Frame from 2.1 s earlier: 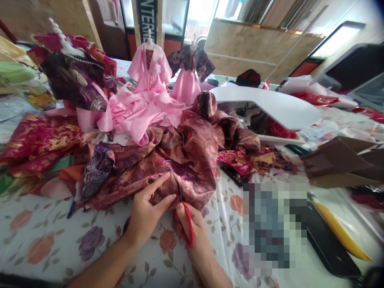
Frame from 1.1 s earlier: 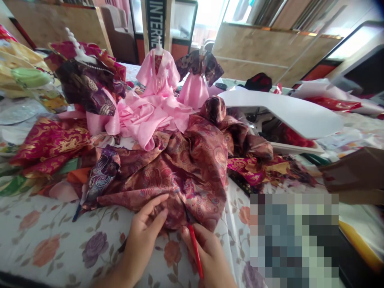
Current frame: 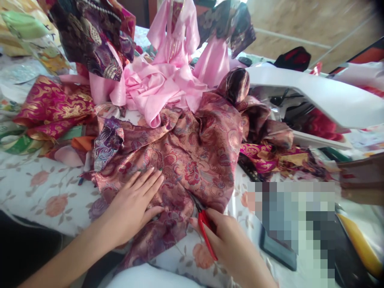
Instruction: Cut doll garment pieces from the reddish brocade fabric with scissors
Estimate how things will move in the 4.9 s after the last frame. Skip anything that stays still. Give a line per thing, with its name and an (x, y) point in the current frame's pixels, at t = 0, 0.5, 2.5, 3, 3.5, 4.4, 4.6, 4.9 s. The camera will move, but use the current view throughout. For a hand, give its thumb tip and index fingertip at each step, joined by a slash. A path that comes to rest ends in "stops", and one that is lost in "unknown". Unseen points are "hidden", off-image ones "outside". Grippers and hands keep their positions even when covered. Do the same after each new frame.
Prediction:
red-handled scissors: (203, 220) (204, 221) (211, 215) (212, 215) (209, 214) (204, 217) (203, 216) (237, 200)
reddish brocade fabric: (185, 160) (188, 160) (178, 157) (179, 160) (183, 159) (190, 158) stops
left hand: (163, 207)/(165, 178) (186, 176)/(190, 168) (89, 150)/(85, 144) (107, 184)/(95, 185) (133, 193)/(132, 180) (161, 177)/(168, 167) (163, 174)/(167, 159) (168, 167)/(166, 151)
right hand: (197, 217)/(207, 233) (197, 220)/(212, 237) (199, 210)/(206, 231) (200, 212)/(207, 231) (198, 212)/(205, 232) (194, 213)/(204, 233) (194, 213)/(201, 231) (213, 189)/(225, 191)

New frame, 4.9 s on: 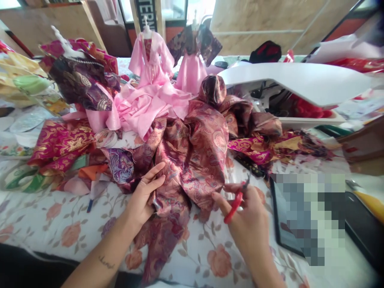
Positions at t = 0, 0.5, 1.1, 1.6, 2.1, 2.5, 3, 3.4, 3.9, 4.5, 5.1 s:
red-handled scissors: (238, 198) (243, 182) (247, 183) (246, 183) (242, 182) (242, 182) (241, 182) (241, 182) (244, 183) (219, 212) (204, 216)
reddish brocade fabric: (186, 162) (188, 161) (189, 160) (189, 161) (189, 160) (189, 160) (188, 161) (189, 161) (191, 159) (191, 155) (191, 155)
left hand: (166, 177)/(163, 163) (165, 182)/(158, 161) (166, 183)/(160, 161) (165, 184)/(165, 170) (165, 181)/(163, 165) (167, 184)/(160, 162) (160, 179)/(160, 173) (168, 179)/(170, 171) (176, 177)/(179, 175) (182, 175)/(182, 168) (181, 184)/(180, 169)
right hand: (213, 191)/(226, 190) (223, 173)/(232, 178) (226, 173)/(234, 176) (226, 173)/(235, 176) (224, 173)/(230, 178) (224, 173)/(230, 179) (224, 174)/(228, 180) (224, 175)/(229, 179) (226, 174)/(230, 180) (223, 205)/(208, 214) (195, 212)/(194, 226)

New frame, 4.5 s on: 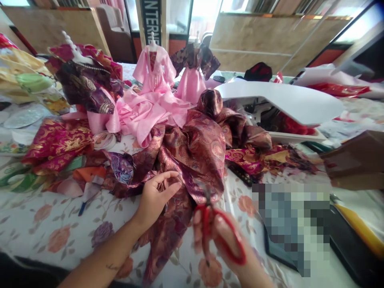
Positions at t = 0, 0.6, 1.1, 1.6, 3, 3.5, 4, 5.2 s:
red-handled scissors: (211, 219) (197, 223) (190, 217) (188, 215) (186, 213) stops
left hand: (178, 181)/(178, 174) (177, 190)/(176, 176) (177, 191)/(176, 176) (178, 191)/(176, 175) (178, 192)/(175, 175) (177, 193)/(175, 174) stops
right hand: (215, 212)/(201, 221) (188, 219)/(186, 233) (180, 209)/(175, 218) (181, 205)/(178, 228) (180, 202)/(183, 228) (179, 201)/(182, 227) (181, 203)/(182, 227) (180, 200)/(182, 223)

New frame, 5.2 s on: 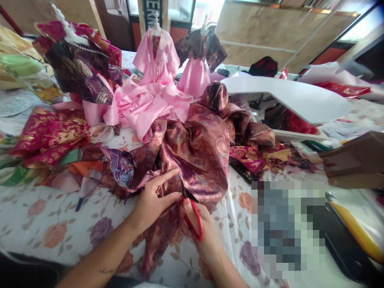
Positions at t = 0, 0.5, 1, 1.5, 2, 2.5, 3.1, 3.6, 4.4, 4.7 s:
red-handled scissors: (190, 209) (189, 209) (191, 206) (198, 198) (191, 204) (190, 200) (186, 193) stops
reddish brocade fabric: (189, 158) (189, 158) (183, 156) (180, 153) stops
left hand: (181, 192)/(179, 170) (182, 192)/(179, 170) (163, 196)/(172, 165) (158, 200)/(169, 172) (161, 190)/(168, 169) stops
right hand: (184, 198)/(184, 220) (186, 198)/(187, 223) (182, 197)/(190, 224) (187, 208)/(205, 219) (181, 208)/(196, 216) (181, 203)/(196, 214) (177, 197)/(193, 207) stops

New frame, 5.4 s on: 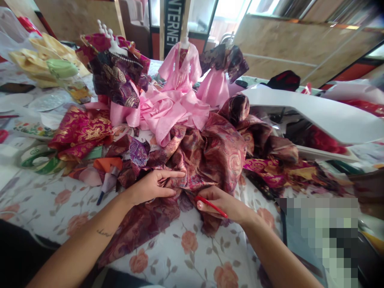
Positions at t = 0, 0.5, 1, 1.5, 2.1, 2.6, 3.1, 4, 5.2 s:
red-handled scissors: (203, 201) (205, 206) (204, 206) (203, 205) (203, 206) (200, 207) (200, 207) (206, 213) (206, 214)
left hand: (177, 194)/(186, 174) (179, 196)/(188, 176) (178, 199)/(188, 177) (178, 201)/(188, 178) (177, 200)/(187, 177) (176, 200)/(188, 177) (177, 201)/(188, 178) (178, 186)/(184, 183) (183, 201)/(188, 179)
right hand: (196, 204)/(212, 210) (197, 208)/(213, 218) (197, 209)/(212, 220) (196, 208)/(211, 218) (195, 208)/(211, 217) (191, 210)/(207, 221) (192, 210)/(210, 220) (198, 217)/(212, 226) (201, 218)/(208, 230)

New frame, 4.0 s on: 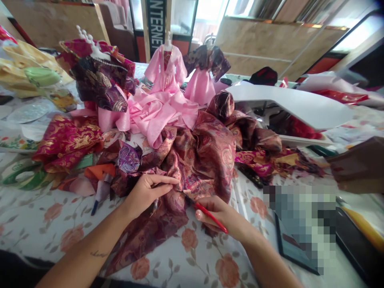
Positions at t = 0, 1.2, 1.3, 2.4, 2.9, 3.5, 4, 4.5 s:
left hand: (173, 186)/(179, 182) (178, 200)/(182, 177) (178, 201)/(183, 179) (175, 204)/(183, 181) (174, 206)/(183, 183) (174, 206)/(183, 183) (180, 205)/(184, 179) (180, 202)/(184, 177)
right hand: (194, 213)/(209, 221) (197, 214)/(206, 224) (195, 215)/(203, 225) (192, 215)/(203, 221) (190, 217)/(205, 220) (191, 217)/(209, 221) (198, 218)/(214, 224) (200, 218)/(217, 226)

